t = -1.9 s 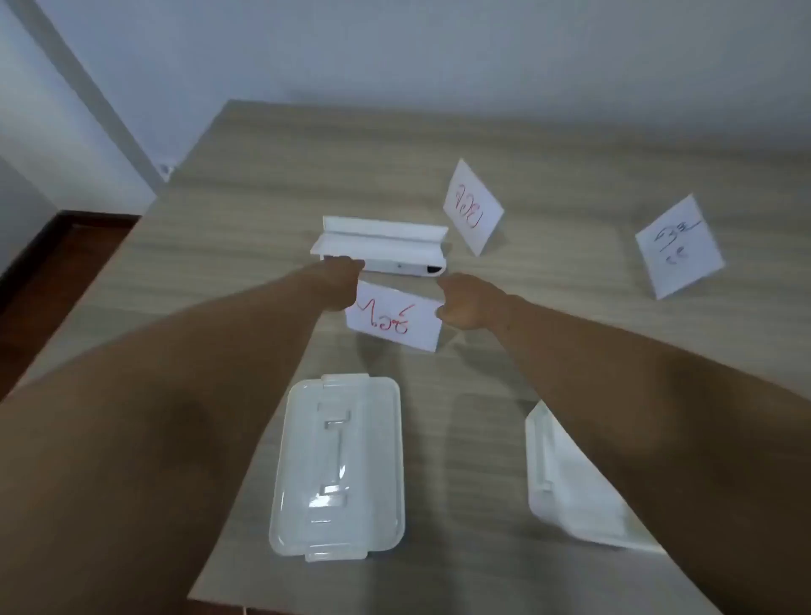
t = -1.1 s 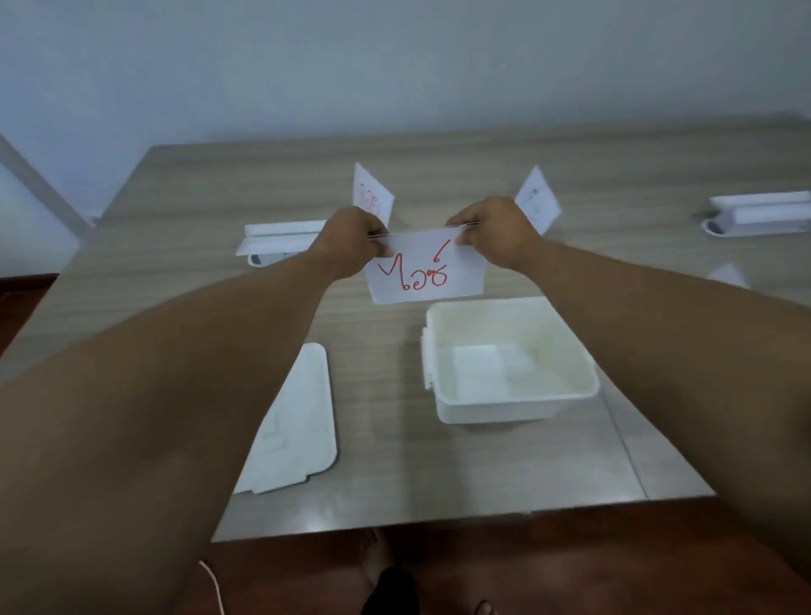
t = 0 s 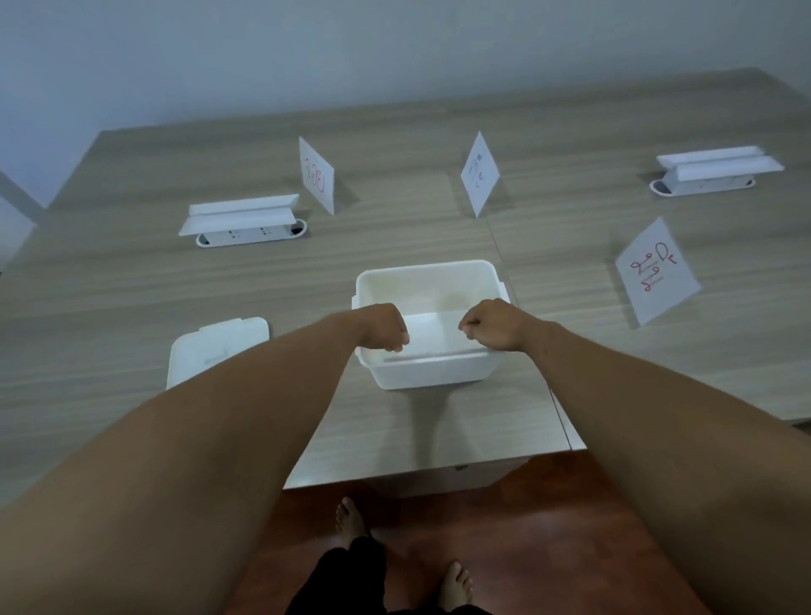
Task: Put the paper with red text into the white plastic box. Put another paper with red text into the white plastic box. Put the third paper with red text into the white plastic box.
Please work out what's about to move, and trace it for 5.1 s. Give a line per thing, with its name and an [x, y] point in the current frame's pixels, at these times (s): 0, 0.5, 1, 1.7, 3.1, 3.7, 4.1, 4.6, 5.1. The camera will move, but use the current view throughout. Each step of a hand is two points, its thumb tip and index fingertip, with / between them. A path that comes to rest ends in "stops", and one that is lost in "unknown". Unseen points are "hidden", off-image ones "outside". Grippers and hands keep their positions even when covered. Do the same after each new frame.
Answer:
white paper card with red text: [317, 175] [317, 175] [314, 175] [368, 200] hidden hidden hidden hidden hidden
white paper card with red text: [656, 270] [656, 270] [656, 270] [656, 270] [656, 270] [642, 284] [643, 260] [505, 228] [431, 329]
left hand: [398, 345]/[398, 348] [292, 160]/[289, 169] [279, 172]/[274, 164] [335, 187]/[323, 179] [509, 254]/[499, 262] [647, 228]/[633, 231] [656, 217]/[647, 188] [497, 175]/[486, 167] [378, 314]/[381, 313]
right hand: [475, 327]/[474, 334] [376, 176]/[370, 173] [325, 178]/[326, 182] [407, 178]/[405, 170] [611, 270]/[613, 275] [685, 280]/[698, 285] [706, 256]/[693, 258] [565, 223]/[560, 214] [466, 308]/[460, 302]

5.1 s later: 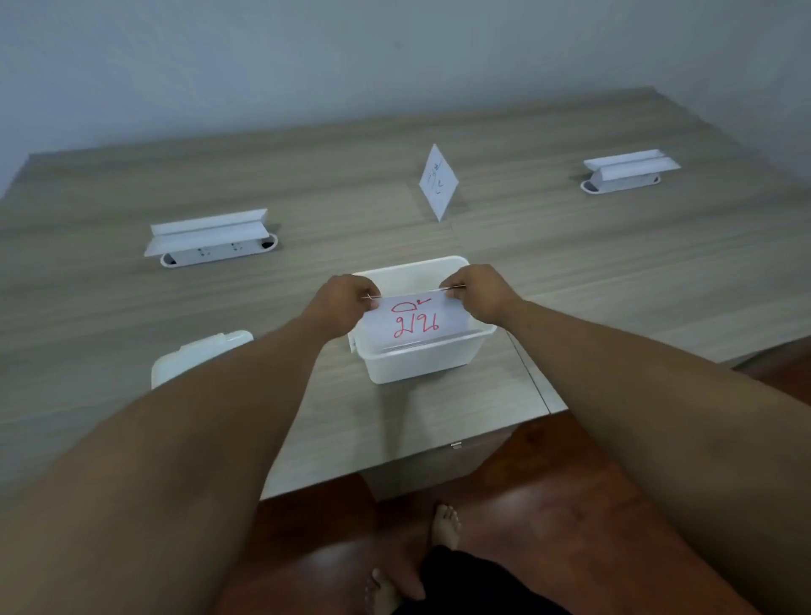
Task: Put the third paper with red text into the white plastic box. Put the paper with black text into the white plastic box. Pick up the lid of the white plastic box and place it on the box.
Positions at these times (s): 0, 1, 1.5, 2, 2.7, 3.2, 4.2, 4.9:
white paper card with black text: [438, 181] [438, 181] [439, 174] [395, 160] [410, 243] [424, 327] hidden hidden
white plastic lid with handle: [199, 359] [199, 359] [199, 359] [199, 359] [199, 359] [199, 359] [199, 359] [156, 398]
left hand: [373, 305]/[374, 304] [398, 181]/[391, 173] [404, 166]/[396, 159] [388, 123]/[375, 89] [383, 227]/[372, 223] [392, 322]/[384, 329] [244, 283]/[237, 306] [135, 413]/[131, 424]
right hand: [452, 291]/[445, 288] [474, 179]/[468, 188] [447, 179]/[451, 180] [428, 156]/[421, 152] [447, 216]/[439, 210] [454, 311]/[453, 311] [325, 281]/[325, 289] [254, 377]/[258, 382]

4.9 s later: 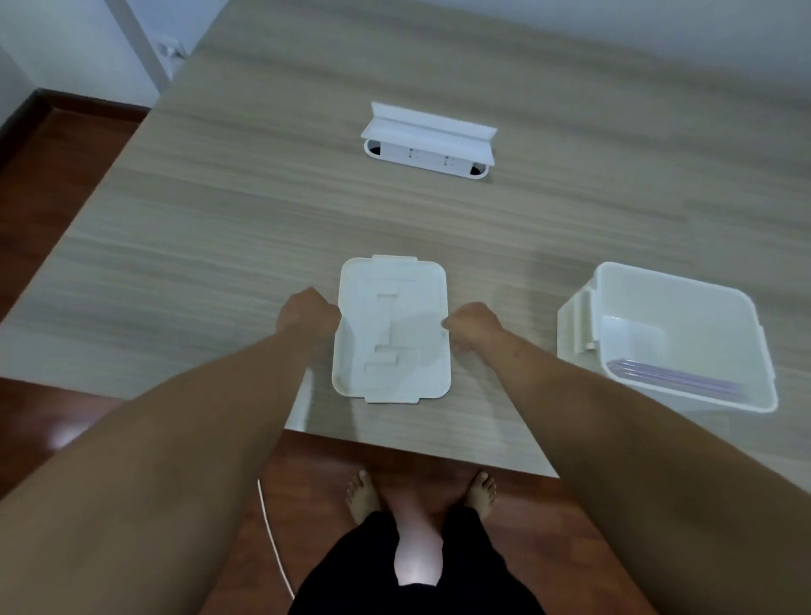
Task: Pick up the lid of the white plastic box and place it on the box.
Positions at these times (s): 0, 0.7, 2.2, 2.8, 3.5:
white plastic lid with handle: [392, 328] [485, 216] outside outside outside
left hand: [328, 314]/[324, 324] [407, 220]/[398, 220] [727, 226]/[715, 235] [618, 319]/[583, 326] [611, 309]/[588, 314]
right hand: [449, 328]/[449, 333] [530, 255]/[526, 251] outside [759, 343]/[753, 355] [754, 330]/[743, 340]

